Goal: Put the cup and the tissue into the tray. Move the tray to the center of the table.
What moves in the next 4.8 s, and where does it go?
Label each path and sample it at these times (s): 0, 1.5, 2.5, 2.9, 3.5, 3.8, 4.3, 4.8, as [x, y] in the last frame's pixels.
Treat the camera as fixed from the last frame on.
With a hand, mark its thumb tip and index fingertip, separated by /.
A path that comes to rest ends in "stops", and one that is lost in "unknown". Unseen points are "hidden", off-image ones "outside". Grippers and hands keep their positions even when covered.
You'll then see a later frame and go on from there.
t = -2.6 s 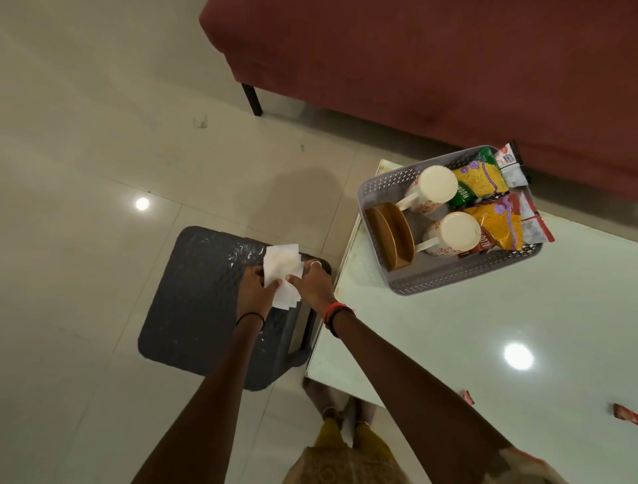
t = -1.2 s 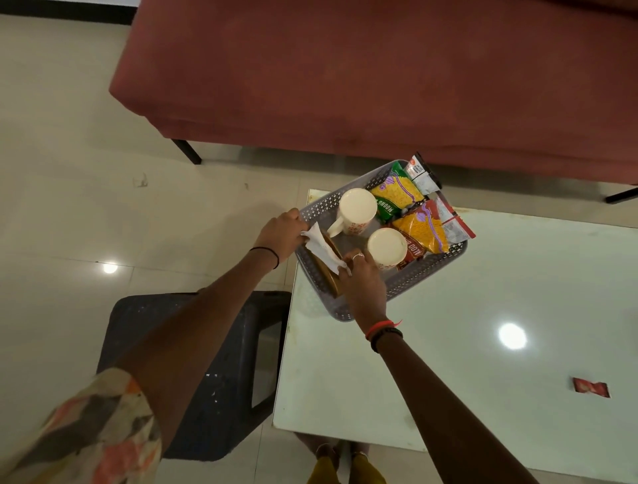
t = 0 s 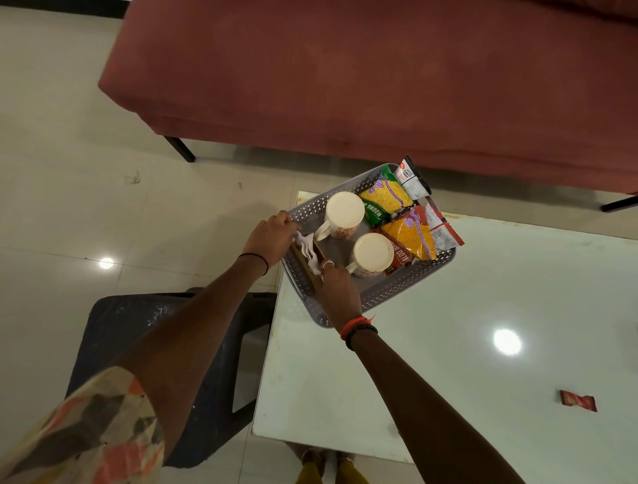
white tissue: [309, 251] [517, 309] stops
grey perforated tray: [368, 245] [361, 270] outside outside outside [625, 358] [552, 314] [545, 314]
left hand: [290, 235]/[295, 224] [282, 286]/[289, 291] [340, 442]/[330, 429] [474, 462]/[450, 447] [567, 368]/[545, 364] [523, 320]/[501, 314] [468, 294]/[456, 287] [466, 284]/[461, 286]
right hand: [319, 272]/[322, 268] [447, 239]/[442, 250] outside outside outside outside outside outside/[628, 335]

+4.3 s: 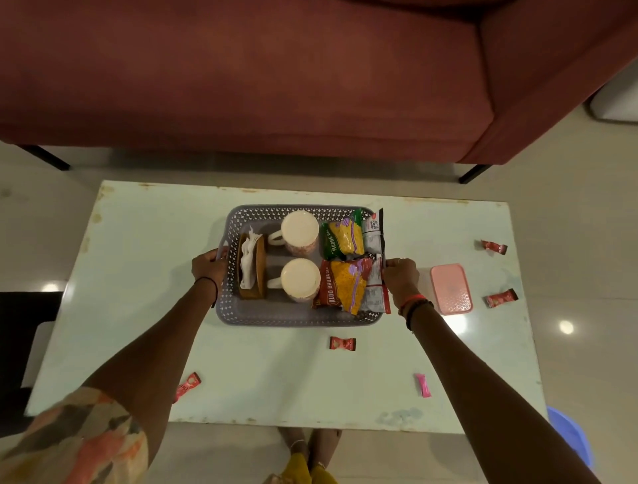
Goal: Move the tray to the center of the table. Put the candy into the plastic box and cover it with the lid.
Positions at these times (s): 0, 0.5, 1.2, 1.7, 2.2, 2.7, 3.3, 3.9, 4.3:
pink plastic lid: [451, 288] [451, 288] [451, 288] [451, 288] [446, 286] [447, 285] [488, 269] [447, 238] [447, 238]
left hand: [230, 255]/[228, 252] [229, 247]/[231, 250] [282, 317]/[282, 311] [419, 328]/[425, 325] [432, 313]/[440, 300] [442, 303]/[443, 299] [425, 319]/[420, 302] [408, 342]/[415, 328] [365, 355]/[369, 342]
right hand: [383, 268]/[381, 275] [382, 274]/[375, 277] [425, 323]/[420, 312] [454, 311]/[463, 298] [445, 305]/[458, 287] [439, 307]/[456, 287] [513, 280]/[507, 280] [485, 262]/[485, 265] [445, 362]/[451, 361]

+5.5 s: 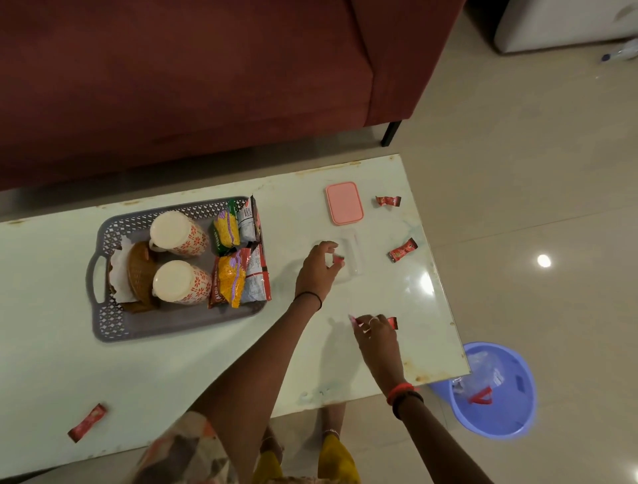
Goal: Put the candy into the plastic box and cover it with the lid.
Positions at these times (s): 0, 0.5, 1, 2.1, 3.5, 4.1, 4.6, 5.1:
long red wrapped candy: [87, 422] [87, 422] [87, 422] [87, 422] [87, 422] [87, 420] [192, 402] [335, 253]
pink wrapped candy: [353, 320] [337, 260] [337, 260] hidden hidden hidden hidden hidden
red wrapped candy: [402, 250] [402, 250] [399, 254] [348, 255] hidden hidden hidden hidden
small red wrapped candy: [388, 202] [388, 202] [388, 202] [388, 202] [356, 256] stops
left hand: [341, 261]/[336, 249] [345, 315]/[345, 314] [384, 327]/[383, 316] [353, 198]/[349, 193] [313, 296]/[315, 286] [96, 439]/[92, 418] [212, 397]/[209, 383] [343, 254]/[336, 247]
right hand: [356, 314]/[357, 318] [367, 247]/[370, 244] [420, 254]/[402, 237] [353, 253]/[356, 243] [348, 274]/[344, 271] [210, 366]/[206, 362] [306, 310]/[299, 304] [367, 248]/[360, 245]

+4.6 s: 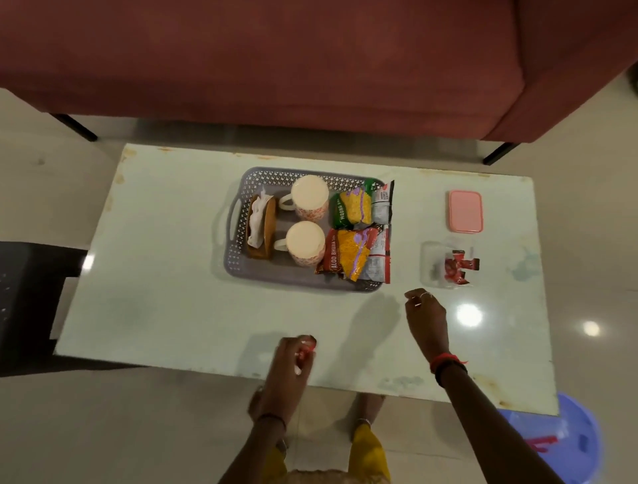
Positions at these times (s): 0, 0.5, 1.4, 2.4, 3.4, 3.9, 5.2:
pink plastic lid: [465, 212] [465, 212] [464, 209] [466, 254] [459, 255] [461, 254] [458, 262]
long red wrapped candy: [304, 352] [463, 257] hidden hidden hidden hidden hidden
left hand: [321, 354]/[319, 341] [471, 261]/[461, 252] [443, 257]/[435, 254] [445, 251]/[437, 252] [453, 277]/[453, 250] [453, 270]/[453, 242] [451, 258]/[447, 239]
right hand: [417, 302]/[409, 295] [491, 262]/[482, 257] [453, 223]/[488, 216] [462, 286]/[459, 266] [462, 280]/[458, 256] [465, 276]/[459, 259] [479, 244]/[470, 246]

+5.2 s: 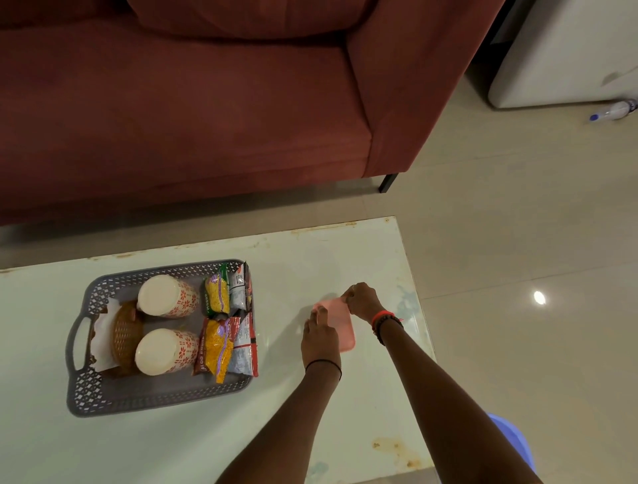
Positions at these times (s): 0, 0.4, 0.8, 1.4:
left hand: [321, 326]/[317, 305] [319, 327]/[318, 300] [321, 332]/[317, 304] [325, 343]/[317, 307]
right hand: [352, 300]/[346, 302] [360, 345]/[354, 339] [356, 348]/[354, 348] [351, 337]/[353, 327]

